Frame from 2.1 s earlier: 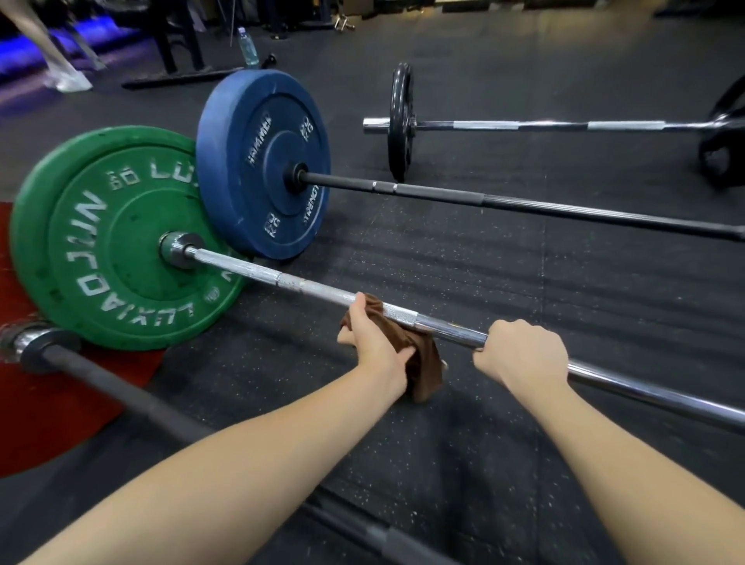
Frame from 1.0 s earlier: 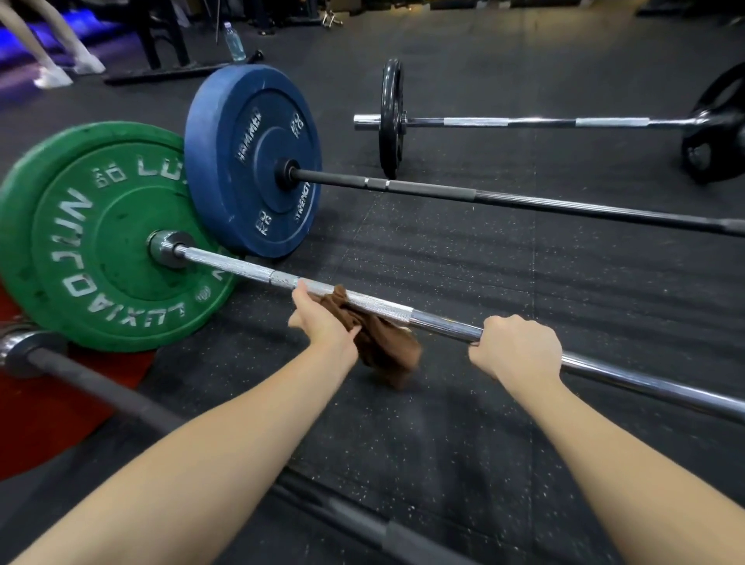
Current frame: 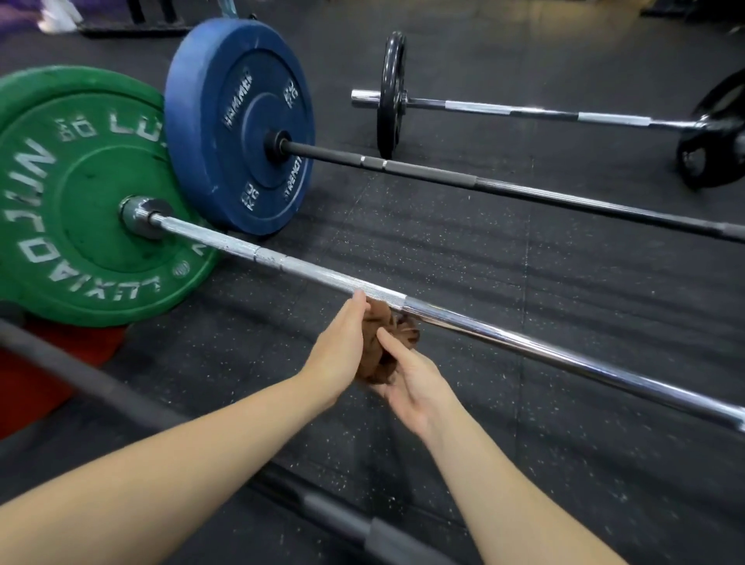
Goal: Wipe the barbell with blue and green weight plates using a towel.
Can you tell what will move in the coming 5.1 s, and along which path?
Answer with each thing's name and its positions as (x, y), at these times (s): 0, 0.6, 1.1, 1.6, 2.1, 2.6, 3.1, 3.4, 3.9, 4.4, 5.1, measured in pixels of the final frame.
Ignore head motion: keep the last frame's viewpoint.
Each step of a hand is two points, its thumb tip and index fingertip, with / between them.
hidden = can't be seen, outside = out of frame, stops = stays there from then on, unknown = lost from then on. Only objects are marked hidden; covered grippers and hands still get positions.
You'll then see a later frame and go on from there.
brown towel: (384, 340) (359, 328) (389, 330) (426, 342) (378, 322) (410, 335) (404, 336) (400, 334) (456, 352) (492, 371) (573, 403)
left hand: (361, 289)/(384, 311) (348, 273)/(359, 256) (343, 283)/(367, 256) (342, 285)/(368, 257) (345, 284)/(366, 258) (344, 285)/(370, 259) (346, 286)/(370, 262) (346, 288)/(370, 263) (345, 287)/(370, 259) (521, 336)/(508, 331) (578, 351)/(552, 337)
right hand: (375, 337)/(368, 333) (372, 330)/(360, 304) (403, 334)/(393, 313) (435, 345)/(430, 327) (389, 327)/(382, 309) (418, 337)/(413, 317) (411, 340)/(406, 322) (410, 338)/(406, 320) (469, 359)/(463, 339) (488, 360)/(491, 338) (598, 409)/(584, 383)

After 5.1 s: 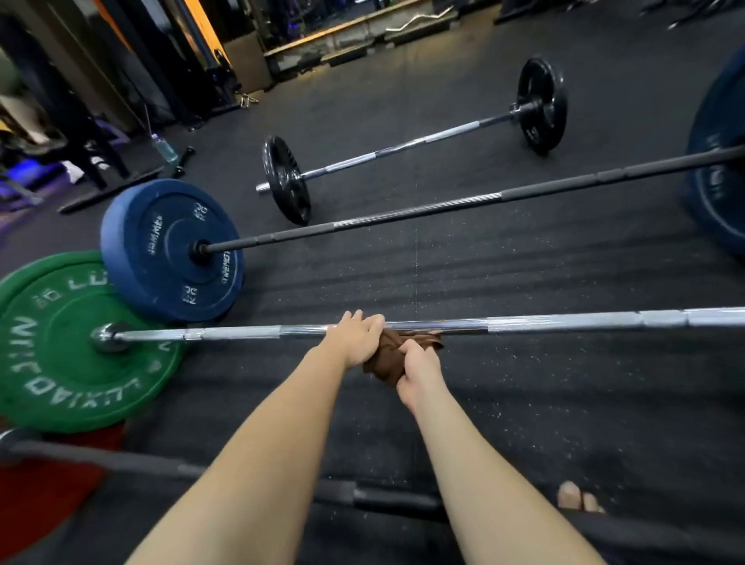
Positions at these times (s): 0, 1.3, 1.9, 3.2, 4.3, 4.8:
brown towel: (392, 355) (438, 354) (454, 357) (466, 353) (491, 353) (456, 355)
left hand: (376, 320)/(376, 316) (411, 315)/(403, 318) (432, 319)/(439, 314) stops
right hand: (402, 353)/(402, 339) (451, 353)/(448, 342) (468, 352)/(467, 340) (481, 351)/(480, 340) (505, 356)/(512, 341) (465, 353)/(471, 339)

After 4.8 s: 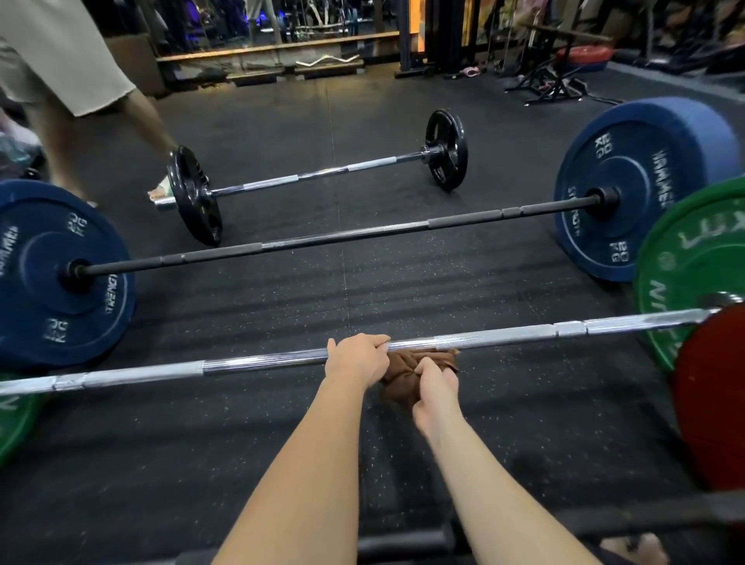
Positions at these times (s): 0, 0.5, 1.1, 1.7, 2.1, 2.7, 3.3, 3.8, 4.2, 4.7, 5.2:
brown towel: (406, 375) (506, 364) (556, 358) (549, 352) (565, 352) (569, 339) (562, 334) (562, 337) (624, 324) (570, 331) (565, 336)
left hand: (378, 341)/(389, 336) (379, 342)/(386, 339) (490, 333)/(475, 336) (491, 332)/(469, 330) (489, 327)/(469, 326) (485, 322)/(468, 322) stops
right hand: (416, 372)/(418, 358) (519, 365)/(525, 349) (576, 360)/(574, 333) (567, 354)/(571, 338) (593, 342)/(577, 327) (588, 336)/(587, 326) (580, 325)/(570, 322) (577, 331)/(573, 325) (634, 317)/(646, 314) (590, 325)/(595, 316) (581, 331)/(590, 322)

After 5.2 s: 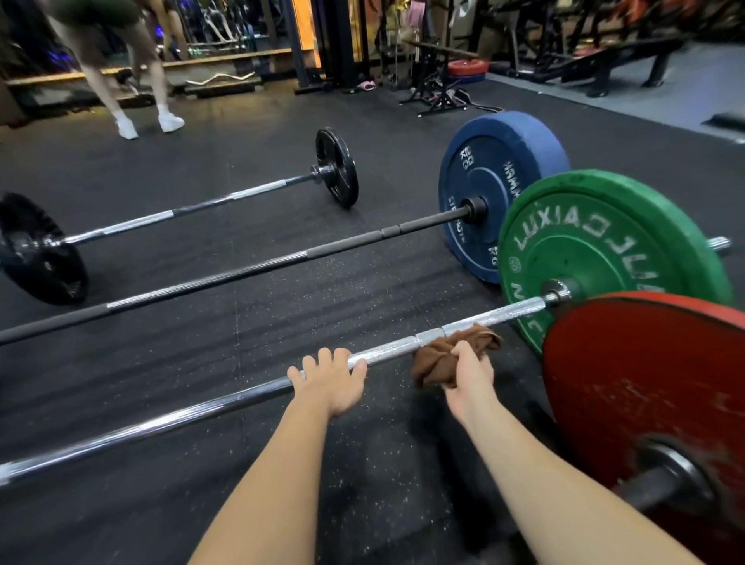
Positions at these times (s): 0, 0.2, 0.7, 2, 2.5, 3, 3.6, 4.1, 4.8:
brown towel: (442, 358) (456, 349) (441, 361) (488, 340) (511, 358) (513, 357) (518, 329) (514, 326) (501, 327)
right hand: (454, 351)/(464, 339) (471, 340)/(484, 329) (453, 355)/(454, 338) (496, 339)/(501, 319) (501, 335)/(505, 307) (517, 320)/(534, 311) (515, 298)/(534, 297) (518, 301)/(544, 290) (516, 307)/(539, 297)

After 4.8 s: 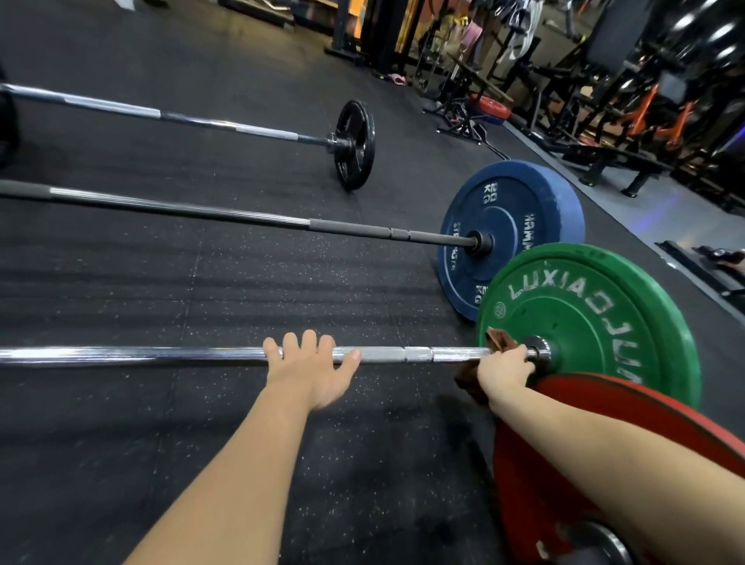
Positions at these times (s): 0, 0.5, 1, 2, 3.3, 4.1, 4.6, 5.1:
brown towel: (480, 368) (462, 372) (465, 372) (454, 382) (466, 380) (469, 375) (444, 382) (390, 382)
left hand: (352, 348)/(326, 349) (353, 345)/(325, 346) (349, 346)/(326, 346) (237, 350)/(225, 352) (246, 351)/(228, 356) (249, 347)/(231, 351) stops
right hand: (502, 355)/(523, 352) (482, 358)/(504, 354) (478, 360)/(498, 351) (466, 364)/(481, 356) (487, 367)/(497, 362) (490, 366)/(498, 360) (464, 362)/(485, 352) (424, 361)/(435, 355)

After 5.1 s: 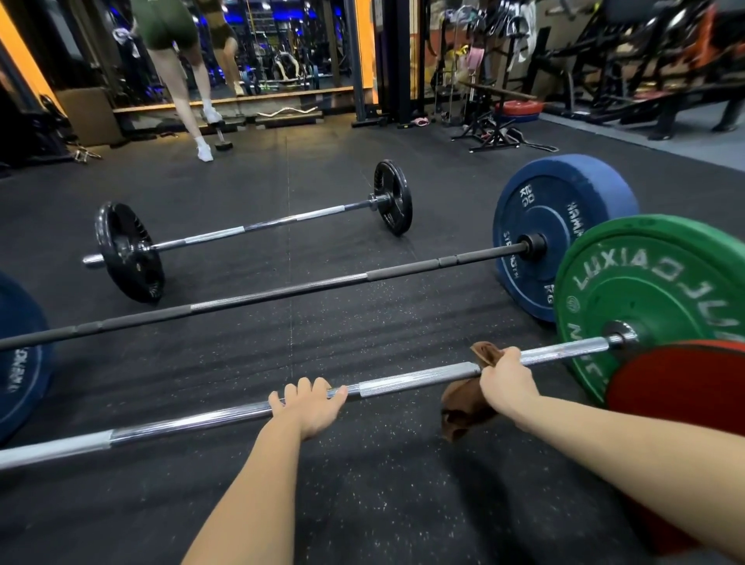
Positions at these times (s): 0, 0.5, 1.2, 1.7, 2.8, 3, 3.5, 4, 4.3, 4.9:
brown towel: (468, 396) (501, 390) (504, 390) (480, 400) (499, 390) (455, 403) (443, 402) (445, 408) (356, 438) (351, 446)
left hand: (339, 386)/(327, 392) (339, 386)/(327, 395) (339, 386)/(326, 394) (339, 385)/(327, 392) (340, 386)/(327, 393) (340, 384)/(326, 392) (340, 386)/(324, 393) (338, 388)/(324, 395) (331, 397)/(327, 395) (301, 404)/(292, 410)
right hand: (494, 370)/(505, 363) (514, 361)/(523, 358) (517, 363)/(520, 357) (493, 365)/(489, 355) (515, 366)/(512, 352) (482, 373)/(475, 358) (467, 372)/(461, 359) (463, 376)/(452, 360) (377, 398)/(362, 382) (365, 403)/(359, 389)

